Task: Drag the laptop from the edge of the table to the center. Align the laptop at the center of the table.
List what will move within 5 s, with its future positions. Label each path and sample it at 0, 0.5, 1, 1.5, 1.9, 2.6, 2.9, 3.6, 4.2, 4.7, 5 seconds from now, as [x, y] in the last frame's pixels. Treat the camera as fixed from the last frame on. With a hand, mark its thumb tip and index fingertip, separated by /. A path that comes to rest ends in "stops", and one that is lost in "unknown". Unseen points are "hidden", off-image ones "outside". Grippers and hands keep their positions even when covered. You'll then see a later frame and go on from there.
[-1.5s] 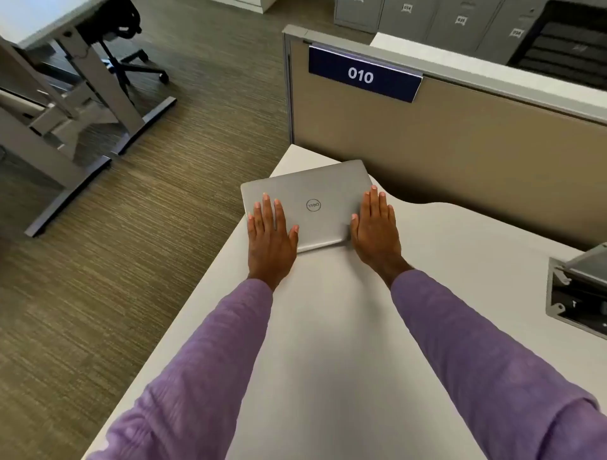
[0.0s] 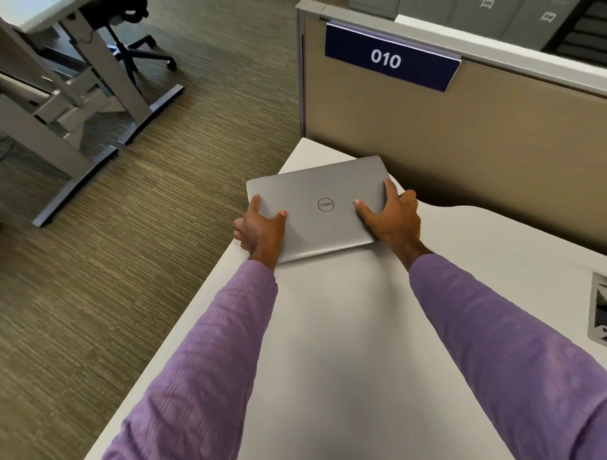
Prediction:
silver Dell laptop: [325, 205] [328, 207] [342, 230] [363, 279] [379, 332] [415, 430] outside outside outside outside outside
left hand: [284, 210]/[256, 197] [286, 215]/[255, 200] [293, 238]/[260, 218] [307, 288]/[269, 261] [321, 340]/[281, 310] [352, 436]/[311, 395] outside/[325, 428] outside outside outside outside
right hand: [358, 202]/[386, 185] [362, 202]/[392, 184] [382, 224]/[416, 204] [406, 277]/[445, 252] [424, 332]/[465, 302] [467, 438]/[509, 402] outside/[531, 452] outside outside outside outside

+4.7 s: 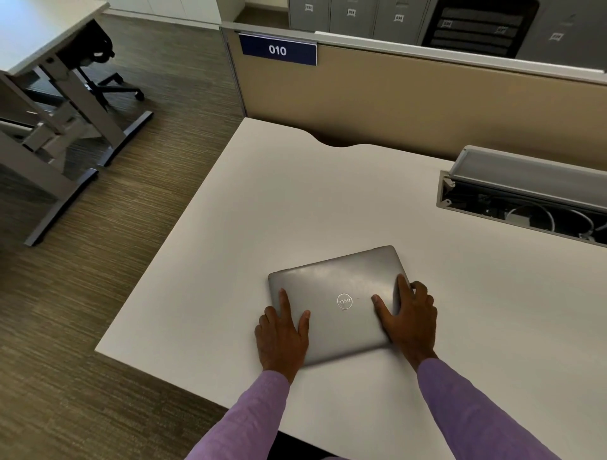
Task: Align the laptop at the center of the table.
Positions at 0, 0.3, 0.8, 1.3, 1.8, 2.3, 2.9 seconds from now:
silver Dell laptop: [344, 302] [345, 301] [344, 302] [346, 303] [355, 297] stops
left hand: [304, 313]/[279, 298] [303, 306]/[265, 293] [308, 306]/[274, 303] [308, 303]/[275, 295] [317, 286]/[287, 269] [325, 279]/[299, 261] [325, 284]/[299, 268]
right hand: [376, 299]/[401, 283] [376, 287]/[402, 269] [367, 288]/[398, 267] [371, 291]/[407, 271] [384, 294]/[427, 284] [390, 298]/[433, 294] [389, 302]/[430, 296]

